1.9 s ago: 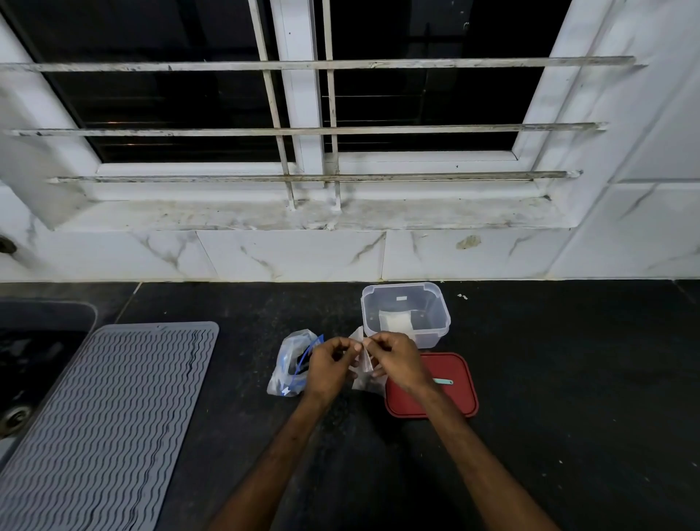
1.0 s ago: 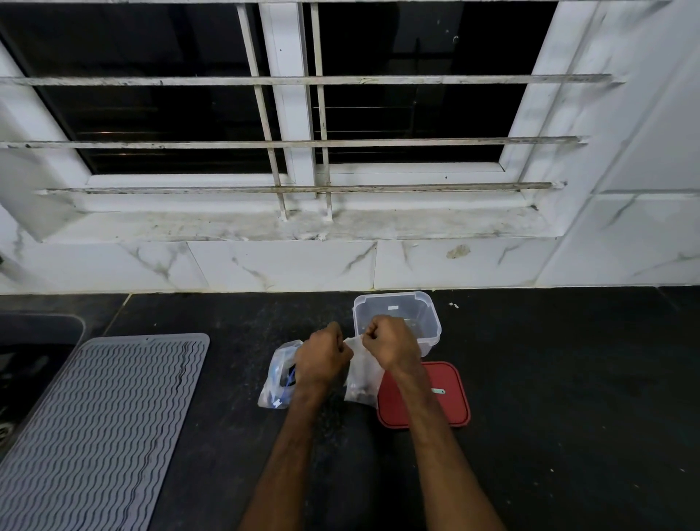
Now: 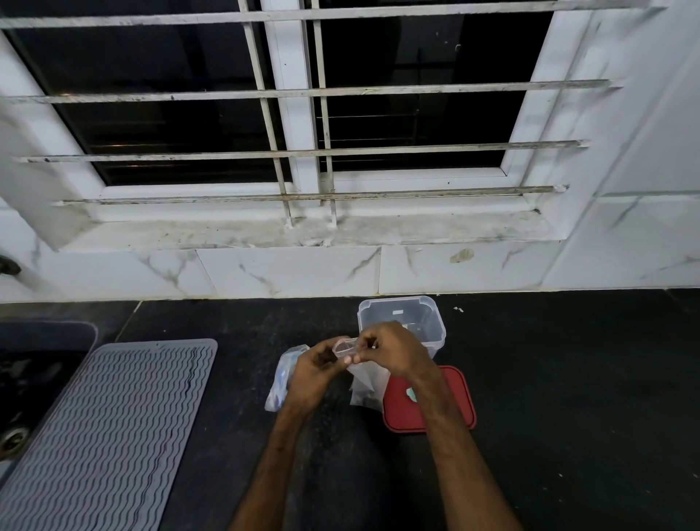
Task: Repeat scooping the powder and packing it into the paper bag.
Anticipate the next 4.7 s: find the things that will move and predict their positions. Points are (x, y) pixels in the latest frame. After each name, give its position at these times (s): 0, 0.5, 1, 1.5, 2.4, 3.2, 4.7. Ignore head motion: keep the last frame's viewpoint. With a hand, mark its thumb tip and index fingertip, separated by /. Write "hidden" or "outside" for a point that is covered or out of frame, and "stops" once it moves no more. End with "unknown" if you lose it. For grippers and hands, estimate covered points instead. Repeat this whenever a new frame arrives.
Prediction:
small clear zip pouch: (359, 361) (364, 363) (363, 397) (370, 397) (366, 386) (367, 391) (367, 374)
left hand: (351, 359)/(349, 342) (366, 369)/(361, 340) (382, 414)/(362, 376) (389, 406)/(368, 375) (384, 384)/(355, 356) (379, 398)/(363, 376) (377, 406)/(346, 375)
right hand: (353, 356)/(358, 355) (358, 364)/(362, 355) (389, 391)/(374, 391) (376, 394)/(365, 389) (385, 386)/(365, 381) (382, 376)/(369, 376) (388, 384)/(375, 377)

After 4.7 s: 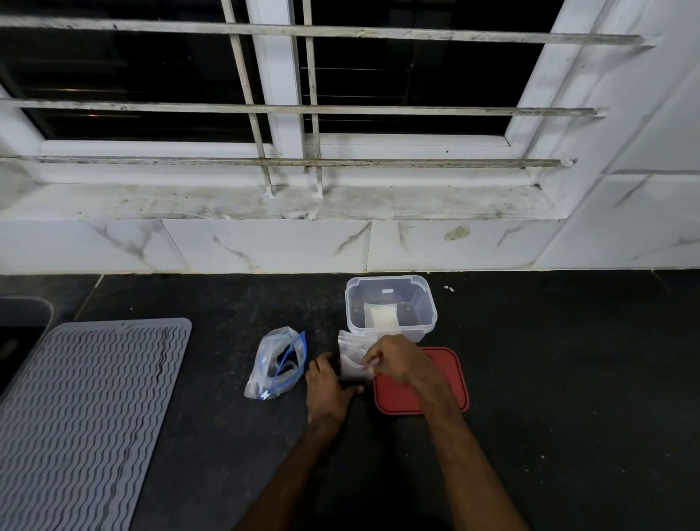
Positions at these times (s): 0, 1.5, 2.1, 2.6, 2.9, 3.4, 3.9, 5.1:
plastic bag with blue zipper: (277, 363) (277, 363) (277, 363) (283, 357) (282, 365) (263, 372) (274, 371) (269, 368)
light blue measuring spoon: (407, 382) (407, 382) (410, 379) (371, 343) (291, 359) (283, 369) (295, 372) (284, 369)
left hand: (364, 391)/(332, 358) (359, 385)/(341, 361) (351, 387)/(326, 359) (290, 360)/(252, 350) (272, 355)/(263, 366) (265, 371)/(257, 370) (271, 373)/(272, 370) (271, 362)/(264, 361)
right hand: (377, 371)/(363, 363) (376, 339)/(374, 343) (406, 377)/(420, 378) (375, 342)/(380, 341) (303, 360)/(302, 362) (293, 365)/(300, 357) (298, 376)/(301, 384) (295, 369)/(293, 380)

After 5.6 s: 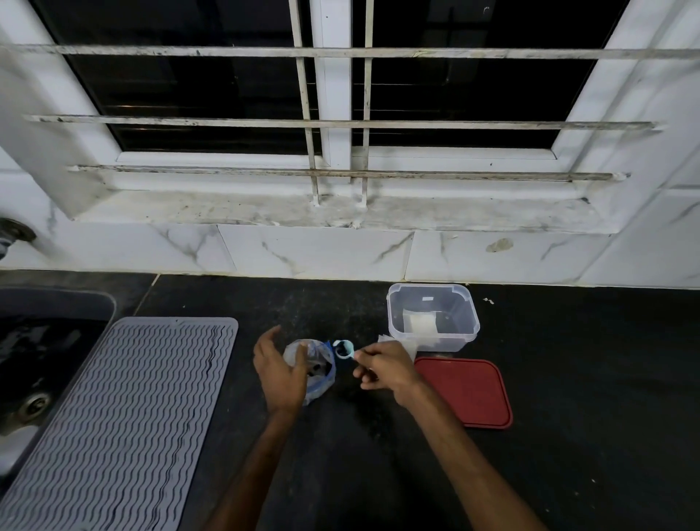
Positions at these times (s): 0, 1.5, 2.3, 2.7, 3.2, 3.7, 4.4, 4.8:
small clear zip pouch: (405, 349) (397, 373) (398, 372) (393, 358) stops
light blue measuring spoon: (347, 350) (402, 354) (406, 349) (343, 353) (325, 362) (329, 365) (326, 381) (330, 375)
left hand: (301, 346)/(279, 329) (390, 383)/(380, 369) (393, 380)/(383, 367) (312, 356)/(293, 337) (311, 372)/(290, 371) (300, 367)/(292, 361) (308, 372)/(296, 364) (290, 370)/(283, 360)
right hand: (357, 355)/(354, 360) (406, 355)/(408, 351) (415, 358)/(412, 351) (350, 356)/(347, 356) (334, 359)/(332, 363) (338, 374)/(338, 369) (334, 383)/(330, 391) (341, 377)/(337, 383)

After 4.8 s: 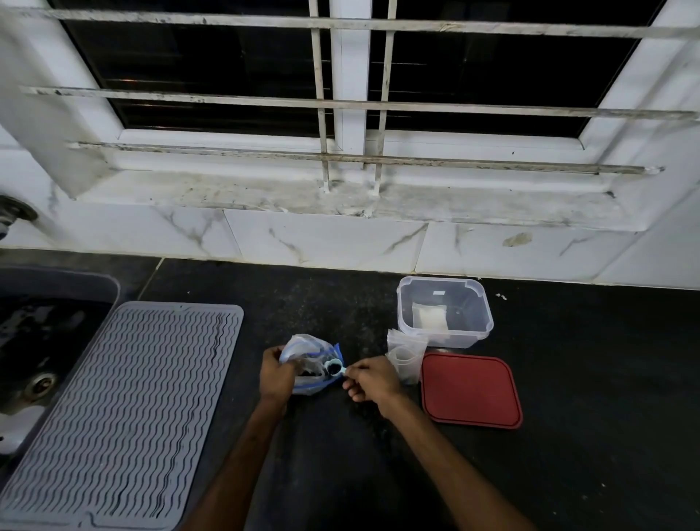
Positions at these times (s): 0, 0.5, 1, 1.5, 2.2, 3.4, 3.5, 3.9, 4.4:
small clear zip pouch: (406, 362) (406, 362) (412, 373) (412, 381) (406, 375) stops
light blue measuring spoon: (337, 369) (359, 348) (411, 351) (413, 356) (380, 351) (332, 375) (329, 376) (332, 370) (338, 370)
left hand: (297, 362)/(289, 351) (314, 359)/(279, 338) (392, 364)/(384, 350) (388, 364)/(389, 362) (324, 354)/(299, 339) (307, 375)/(299, 365) (309, 372)/(301, 365) (300, 368)/(293, 367) (303, 369)/(292, 372)
right hand: (348, 371)/(344, 378) (370, 356)/(365, 358) (428, 355)/(422, 358) (423, 361)/(417, 353) (391, 354)/(386, 349) (343, 375)/(337, 377) (341, 378)/(337, 380) (344, 367)/(340, 371) (347, 369)/(343, 369)

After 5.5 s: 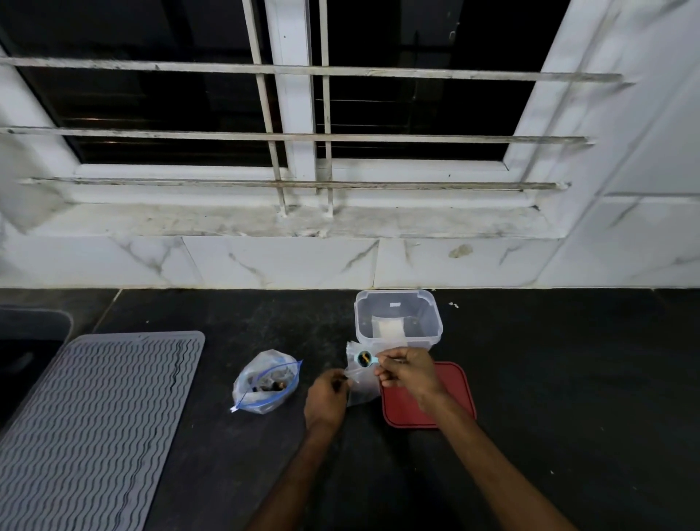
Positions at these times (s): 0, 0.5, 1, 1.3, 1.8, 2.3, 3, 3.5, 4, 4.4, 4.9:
small clear zip pouch: (362, 382) (361, 385) (362, 380) (362, 381) (363, 382) (363, 381) (360, 379) (368, 378) (370, 383) (377, 385) (369, 383)
light blue measuring spoon: (369, 359) (367, 368) (364, 370) (362, 371) (364, 372) (376, 367) (413, 378) (432, 382) stops
left hand: (348, 383)/(347, 373) (345, 375)/(344, 374) (346, 375)/(346, 374) (345, 376)/(345, 376) (346, 379)/(348, 377) (345, 379)/(347, 378) (336, 373)/(340, 373) (344, 361)/(345, 364) (349, 360)/(350, 361) (364, 384)/(367, 382) (348, 377)/(349, 375)
right hand: (381, 361)/(379, 360) (379, 366)/(374, 368) (384, 399)/(373, 376) (384, 403)/(375, 388) (384, 390)/(380, 388) (383, 373)/(385, 374) (424, 384)/(424, 388) (380, 360)/(377, 362) (376, 366)/(377, 364) (389, 362)/(389, 368) (379, 363)/(378, 369)

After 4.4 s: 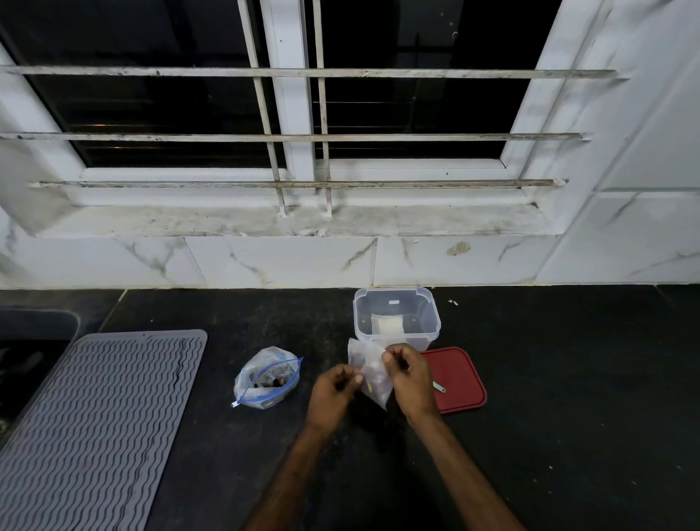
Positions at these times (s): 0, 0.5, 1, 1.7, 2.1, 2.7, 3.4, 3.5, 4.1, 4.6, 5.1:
small clear zip pouch: (374, 380) (366, 377) (367, 388) (368, 394) (367, 380) (363, 377) (360, 381) stops
small clear zip pouch: (387, 324) (387, 324) (387, 324) (387, 324) (387, 324) (387, 324) (375, 324) (371, 325) (354, 304) (334, 338) (342, 364)
left hand: (361, 380)/(364, 378) (346, 372)/(347, 370) (359, 389)/(357, 387) (355, 376)/(360, 378) (352, 366)/(355, 371) (348, 353)/(347, 352) (338, 352)/(338, 343) (340, 360)/(339, 350) (343, 308)/(350, 327) (336, 344)/(335, 360) (343, 361)/(343, 371)
right hand: (386, 357)/(385, 364) (376, 359)/(375, 365) (369, 369)/(368, 370) (368, 378)/(368, 380) (378, 364)/(382, 369) (408, 313)/(408, 311) (380, 323)/(392, 319) (379, 328)/(388, 329) (363, 310)/(370, 314) (336, 356)/(342, 352) (352, 363)/(350, 368)

